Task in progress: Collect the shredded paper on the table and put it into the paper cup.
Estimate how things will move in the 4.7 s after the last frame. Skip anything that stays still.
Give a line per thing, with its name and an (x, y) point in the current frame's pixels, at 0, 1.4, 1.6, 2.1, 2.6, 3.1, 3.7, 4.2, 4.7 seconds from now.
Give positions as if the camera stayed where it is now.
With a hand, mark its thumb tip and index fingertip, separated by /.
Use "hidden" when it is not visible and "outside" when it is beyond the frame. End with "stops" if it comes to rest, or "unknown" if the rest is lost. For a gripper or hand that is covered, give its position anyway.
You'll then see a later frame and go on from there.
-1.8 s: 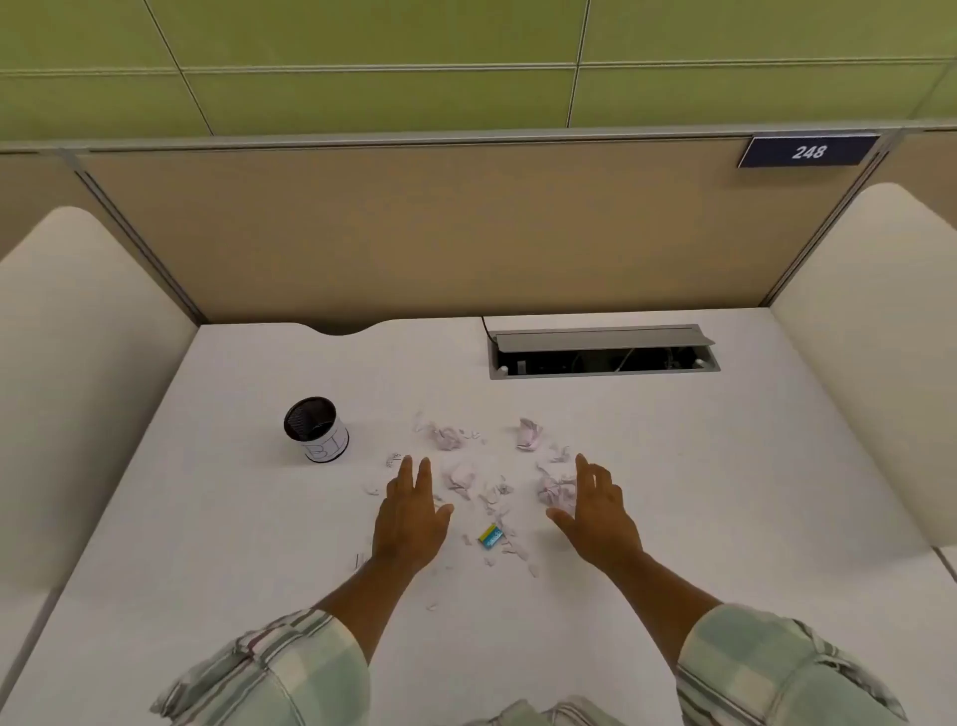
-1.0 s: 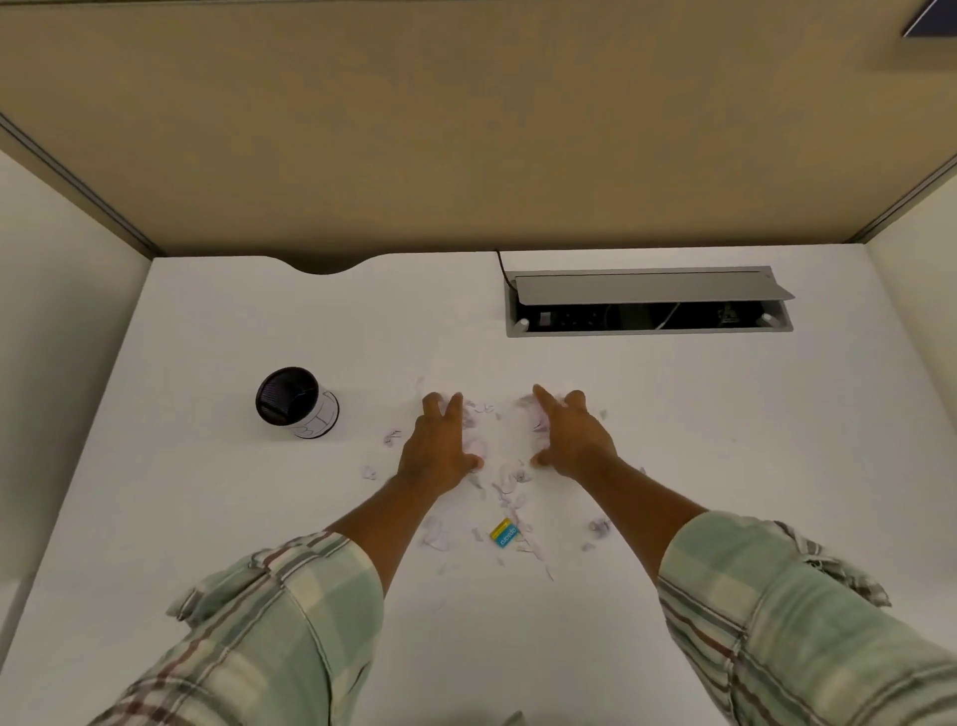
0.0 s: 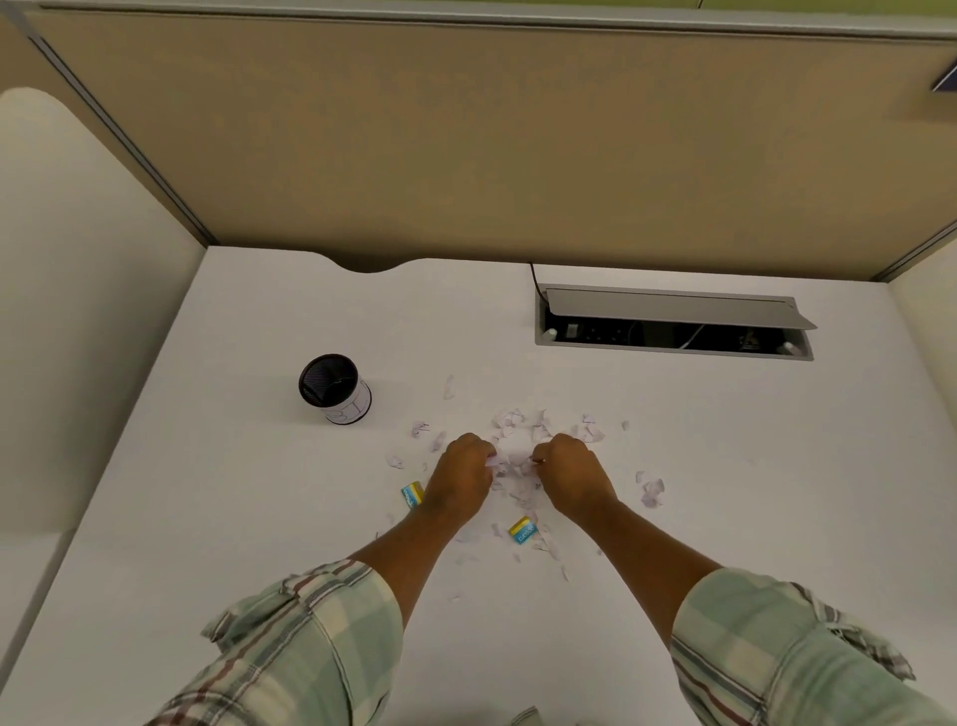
shredded white paper: (513, 460) (356, 374) (346, 375) (451, 498) (451, 498) (451, 498) (464, 478) (468, 472) (468, 484)
left hand: (495, 461)/(490, 440) (280, 376)/(285, 368) (269, 387)/(273, 381) (280, 393)/(282, 379) (296, 431)/(299, 413) (380, 514)/(344, 495) (449, 518)/(425, 490) (471, 534)/(447, 463) (450, 507)/(449, 504)
right hand: (547, 462)/(538, 465) (346, 372)/(345, 382) (331, 372)/(328, 378) (328, 369)/(337, 367) (400, 414)/(400, 402) (548, 458)/(564, 438) (521, 442)/(552, 415) (476, 478)/(484, 436) (470, 496)/(462, 445)

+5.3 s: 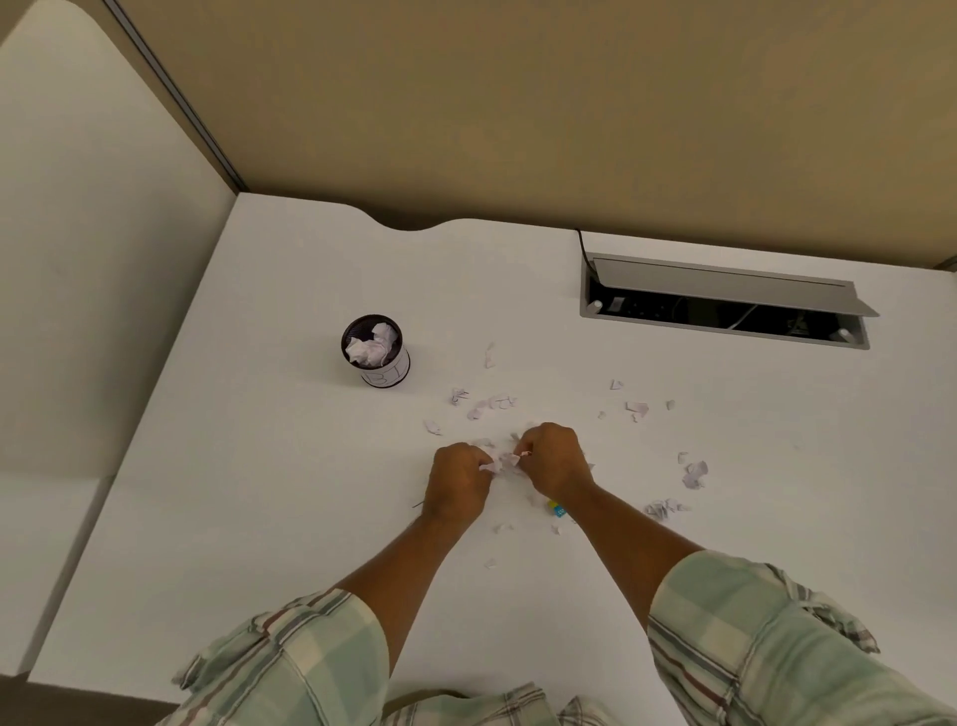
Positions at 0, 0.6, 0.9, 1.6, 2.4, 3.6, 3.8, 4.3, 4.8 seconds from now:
shredded white paper: (501, 460) (458, 399) (388, 350) (322, 369) (386, 342) (506, 469) (506, 469) (479, 479) (479, 476)
left hand: (488, 466)/(487, 482) (405, 408)/(403, 406) (349, 378)/(344, 382) (325, 362)/(323, 361) (385, 350)/(377, 341) (423, 470)/(395, 455) (444, 497)/(407, 476) (490, 501)/(453, 480) (471, 490)/(463, 487)
right hand: (524, 459)/(521, 458) (453, 405)/(464, 406) (395, 353)/(395, 355) (371, 359)/(371, 360) (471, 374)/(453, 371) (578, 469)/(600, 459) (551, 479)/(584, 458) (497, 494)/(498, 451) (497, 482)/(494, 471)

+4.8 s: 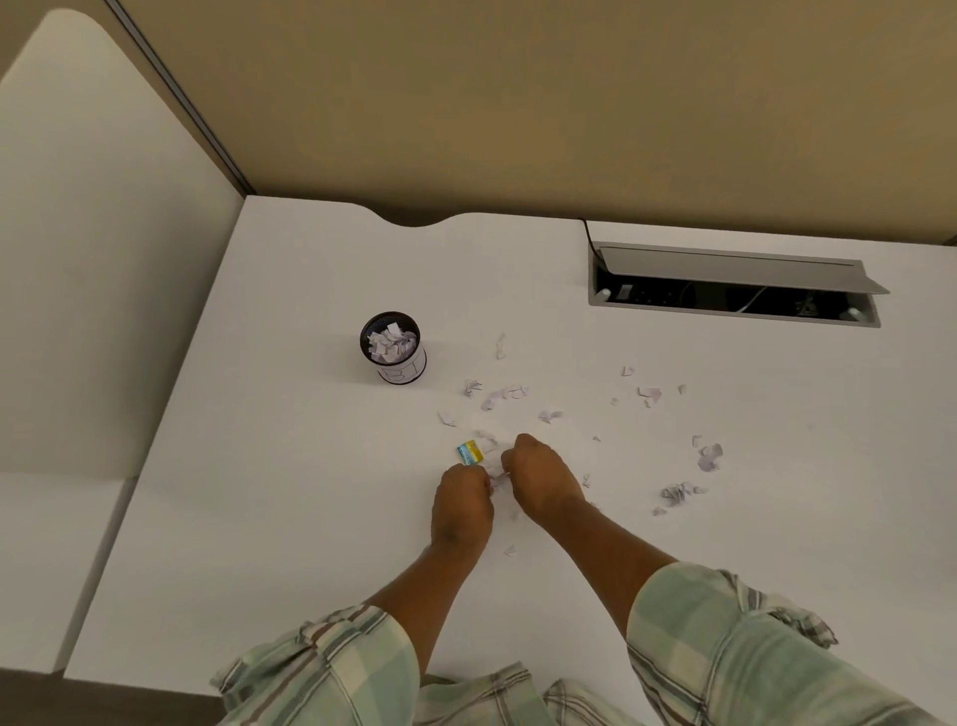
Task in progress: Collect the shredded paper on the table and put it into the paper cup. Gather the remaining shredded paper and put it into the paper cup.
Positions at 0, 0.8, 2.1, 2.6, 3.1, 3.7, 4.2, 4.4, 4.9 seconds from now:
small blue and yellow box: (470, 452) (470, 452) (470, 452) (470, 452) (470, 452) (482, 471) (487, 487) (489, 492) hidden
shredded white paper: (495, 466) (471, 403) (375, 343) (493, 472) (493, 472) (494, 473) (516, 482) (516, 482) (550, 470)
left hand: (489, 479)/(480, 476) (414, 423)/(417, 428) (360, 356)/(368, 357) (433, 413)/(431, 403) (449, 414)/(442, 388) (472, 481)/(470, 443) (487, 450)/(479, 422) (495, 437)/(477, 404) (539, 445)/(521, 404)
right hand: (513, 470)/(510, 461) (467, 401)/(476, 405) (445, 339)/(431, 339) (512, 372)/(509, 360) (473, 379)/(478, 350) (512, 468)/(500, 435) (570, 448)/(570, 416) (619, 411)/(628, 380) (612, 403)/(620, 369)

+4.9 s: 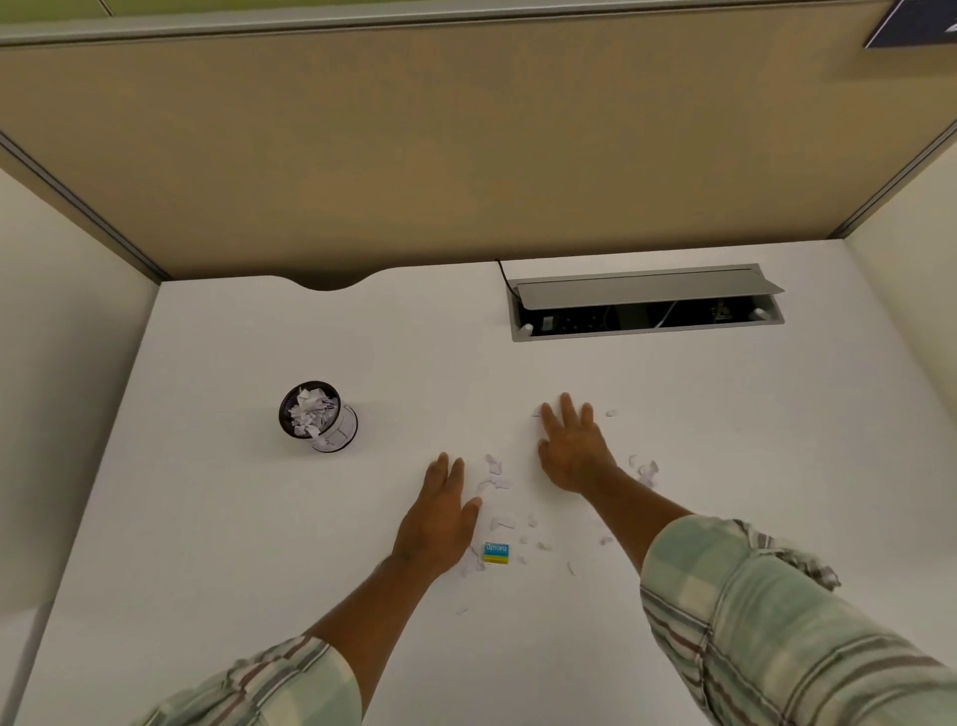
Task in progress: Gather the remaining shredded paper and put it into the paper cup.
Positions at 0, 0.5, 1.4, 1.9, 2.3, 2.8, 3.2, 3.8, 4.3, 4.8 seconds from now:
small blue and yellow box: (496, 552) (496, 552) (496, 552) (496, 552) (496, 552) (496, 552) (489, 553) (492, 551) (476, 561) (476, 561)
shredded white paper: (493, 516) (475, 528) (499, 516) (499, 518) (474, 525) (486, 531) (464, 532) (473, 528) (466, 519) (466, 521)
left hand: (475, 494)/(454, 454) (470, 537)/(465, 492) (481, 518)/(460, 470) (481, 530)/(464, 481) (437, 524)/(428, 486) (416, 529)/(399, 489) (437, 550)/(422, 504) (451, 558)/(449, 487) (454, 520)/(446, 514) (459, 517)/(453, 515)
right hand: (543, 437)/(549, 402) (478, 536)/(479, 485) (606, 458)/(620, 423) (539, 550)/(573, 512) (531, 512)/(547, 472) (597, 440)/(615, 409) (496, 545)/(506, 494) (513, 565)/(501, 496) (472, 516)/(475, 500) (479, 524)/(479, 524)

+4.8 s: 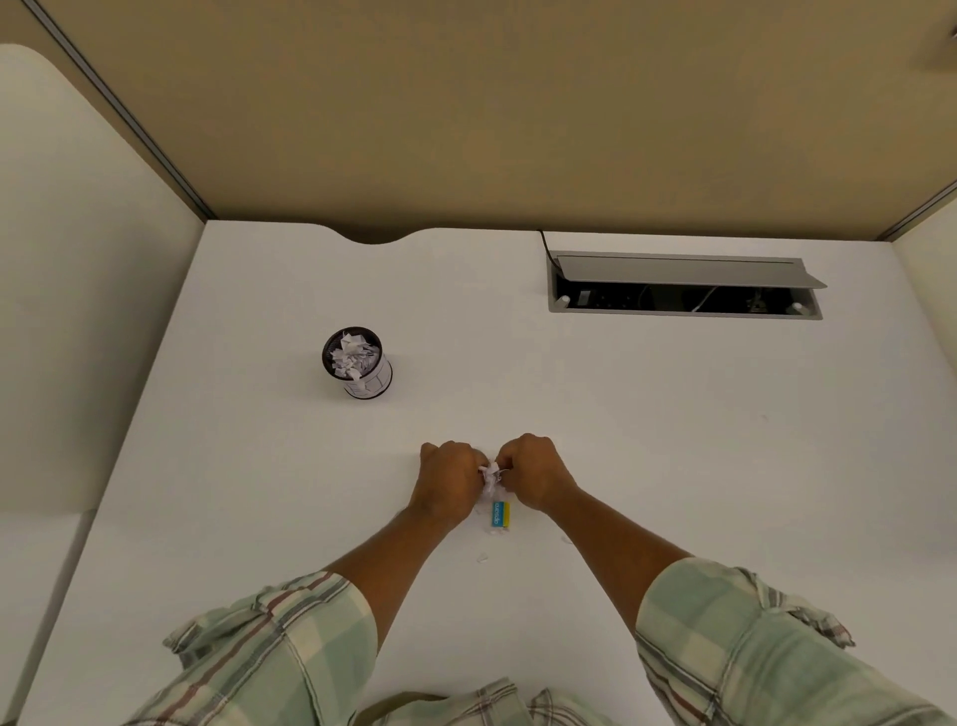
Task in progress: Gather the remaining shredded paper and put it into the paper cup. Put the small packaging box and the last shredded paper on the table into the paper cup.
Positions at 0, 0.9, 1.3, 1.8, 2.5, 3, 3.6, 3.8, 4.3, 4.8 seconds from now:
shredded white paper: (492, 476) (351, 349) (353, 349) (346, 346) (357, 352) (357, 362) (479, 500) stops
left hand: (486, 471)/(480, 469) (329, 351)/(330, 361) (323, 352)/(326, 357) (287, 368)/(301, 350) (351, 424)/(340, 408) (350, 417)/(349, 418) (324, 382)/(325, 381) (333, 359)/(337, 362) (307, 378)/(308, 369) (430, 490)/(418, 457)
right hand: (506, 479)/(505, 479) (366, 360)/(358, 360) (375, 342)/(366, 344) (343, 387)/(342, 356) (333, 392)/(341, 355) (342, 373)/(341, 350) (445, 397)/(442, 395) (463, 418)/(458, 418) (456, 401)/(439, 379) (494, 451)/(457, 418)

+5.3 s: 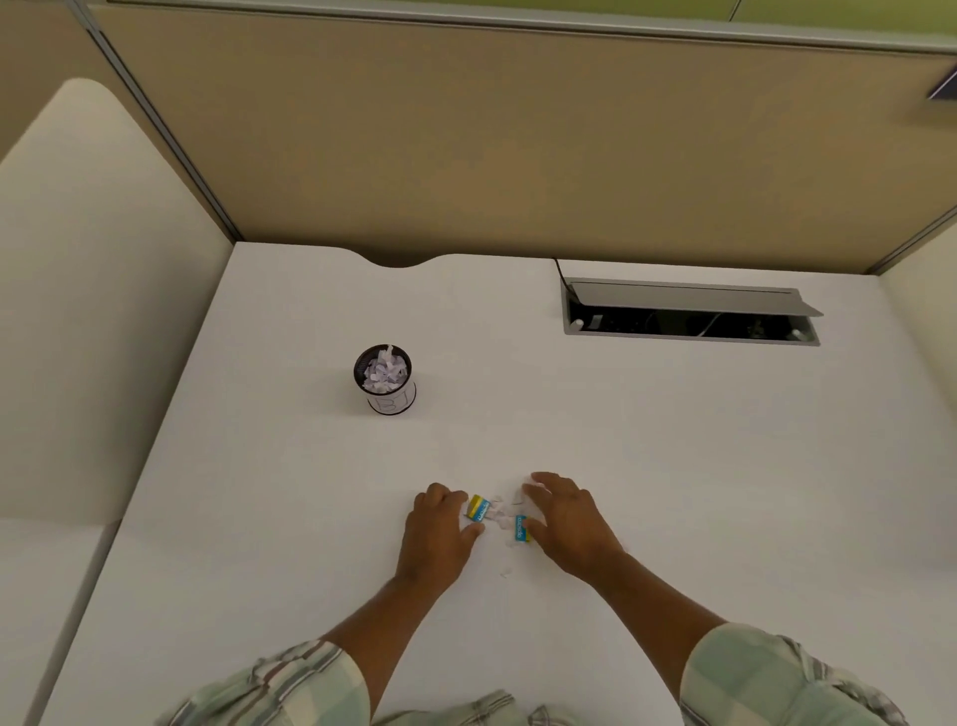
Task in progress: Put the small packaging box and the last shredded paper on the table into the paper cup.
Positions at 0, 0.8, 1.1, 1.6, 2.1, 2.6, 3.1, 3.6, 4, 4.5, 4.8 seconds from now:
small blue and yellow box: (477, 507) (473, 513) (473, 487) (466, 449) stops
small blue and yellow box: (523, 528) (526, 506) (520, 504) (521, 443) (517, 443) (517, 443) (517, 443) hidden hidden hidden hidden
shredded white paper: (502, 516) (502, 516) (502, 516) (502, 516) (502, 516) (505, 518) (522, 526) (491, 435) (390, 357) (384, 358) (378, 360)
left hand: (484, 520)/(466, 490) (482, 513)/(470, 498) (480, 489)/(470, 475) (471, 451)/(464, 442) (467, 482)/(451, 470) (509, 528)/(493, 492) (504, 510)/(500, 501) (437, 500)/(444, 502) (365, 472)/(372, 474) (337, 431)/(341, 429) (342, 378)/(347, 378)
right hand: (528, 521)/(524, 486) (534, 516)/(532, 505) (522, 495)/(524, 496) (532, 437)/(532, 436) (525, 482)/(528, 485) (523, 518)/(516, 512) (559, 525)/(547, 528) (485, 438)/(487, 432) (402, 364)/(390, 371) (405, 358)/(390, 360) (400, 361)/(390, 354)

